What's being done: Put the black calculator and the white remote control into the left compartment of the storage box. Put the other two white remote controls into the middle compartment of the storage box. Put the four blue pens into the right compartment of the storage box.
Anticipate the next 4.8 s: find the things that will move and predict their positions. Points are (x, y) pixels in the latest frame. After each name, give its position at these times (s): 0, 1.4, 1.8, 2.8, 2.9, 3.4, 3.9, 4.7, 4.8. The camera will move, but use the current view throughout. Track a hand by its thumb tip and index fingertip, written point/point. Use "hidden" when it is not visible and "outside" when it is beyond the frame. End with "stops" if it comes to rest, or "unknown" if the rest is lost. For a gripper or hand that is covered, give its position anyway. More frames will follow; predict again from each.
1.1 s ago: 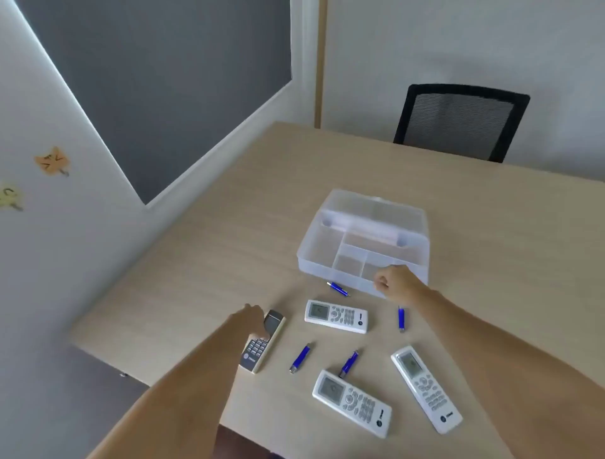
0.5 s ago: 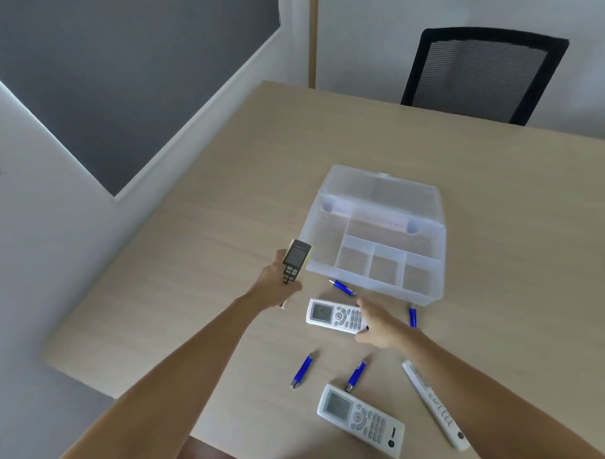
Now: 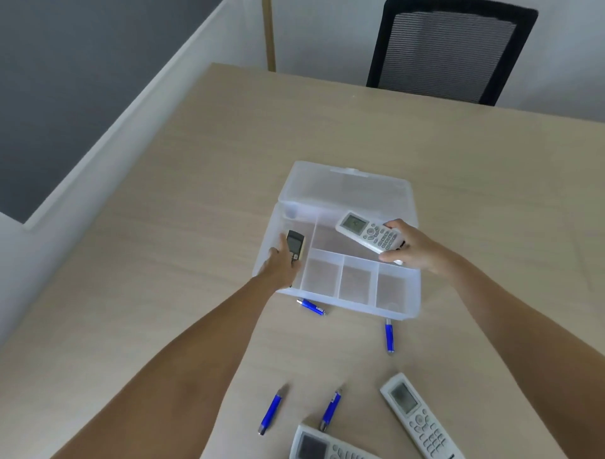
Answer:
white remote control: (370, 233) (349, 259) (349, 259) hidden hidden hidden hidden hidden hidden
white remote control: (422, 422) (418, 418) (458, 369) (345, 247) (345, 247) hidden hidden hidden hidden
white remote control: (333, 449) (339, 457) (339, 376) (301, 241) (300, 236) (354, 245) (349, 242) stops
blue pen: (271, 411) (271, 411) (271, 411) (271, 411) (271, 411) (271, 411) (271, 411) (252, 383) (249, 380)
blue pen: (331, 410) (331, 410) (331, 410) (331, 410) (331, 410) (331, 410) (331, 410) (342, 393) (327, 390)
blue pen: (389, 336) (389, 336) (389, 336) (389, 336) (389, 336) (389, 336) (389, 336) (342, 322) (334, 318)
left hand: (299, 260)/(281, 233) outside/(331, 435) (330, 407)/(326, 364) (306, 256)/(285, 243) (307, 252)/(288, 240) (353, 230)/(351, 236) (321, 262)/(316, 255) (336, 401)/(329, 389) (317, 406)/(320, 394)
right hand: (380, 258)/(382, 229) (413, 455)/(433, 407) (456, 394)/(460, 376) (357, 243)/(358, 253) (370, 232)/(360, 230) (410, 254)/(424, 227) (433, 294)/(434, 288) (342, 329)/(348, 325) (335, 324)/(340, 324)

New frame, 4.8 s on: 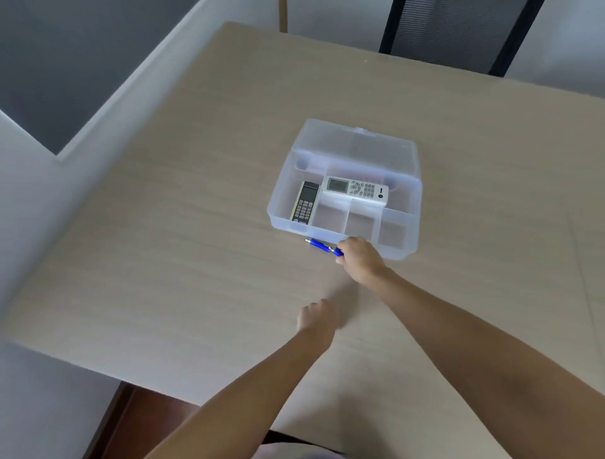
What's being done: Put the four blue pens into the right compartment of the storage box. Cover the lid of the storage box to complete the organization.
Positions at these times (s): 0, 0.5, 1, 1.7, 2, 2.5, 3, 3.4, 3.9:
blue pen: (262, 299) (251, 281) (330, 220) (399, 235) (391, 234) (379, 231) (379, 231) hidden hidden
blue pen: (330, 311) (258, 287) (337, 220) (401, 237) (402, 237) (385, 232) (385, 232) hidden hidden
blue pen: (339, 253) (366, 240) (392, 228) (393, 231) (393, 233) (394, 236) (394, 236) hidden hidden
blue pen: (320, 245) (316, 256) (388, 231) (393, 235) (395, 236) (399, 239) (399, 239) hidden hidden
clear storage box lid: (358, 148) (358, 148) (358, 148) (358, 148) (358, 148) (354, 133) (357, 169) (348, 196) (348, 198)
left hand: (320, 326)/(323, 318) (258, 281)/(257, 284) (336, 211)/(339, 202) (402, 229)/(406, 225) (397, 236)/(396, 227) (282, 199)/(259, 187) (239, 173)/(277, 192) (307, 220)/(278, 198) (305, 220)/(265, 193)
right hand: (340, 259)/(344, 259) (326, 255)/(321, 257) (392, 233)/(393, 235) (418, 198)/(422, 205) (417, 200)/(420, 203) (407, 177)/(404, 168) (475, 147)/(430, 159) (379, 244)/(406, 222) (377, 240)/(415, 222)

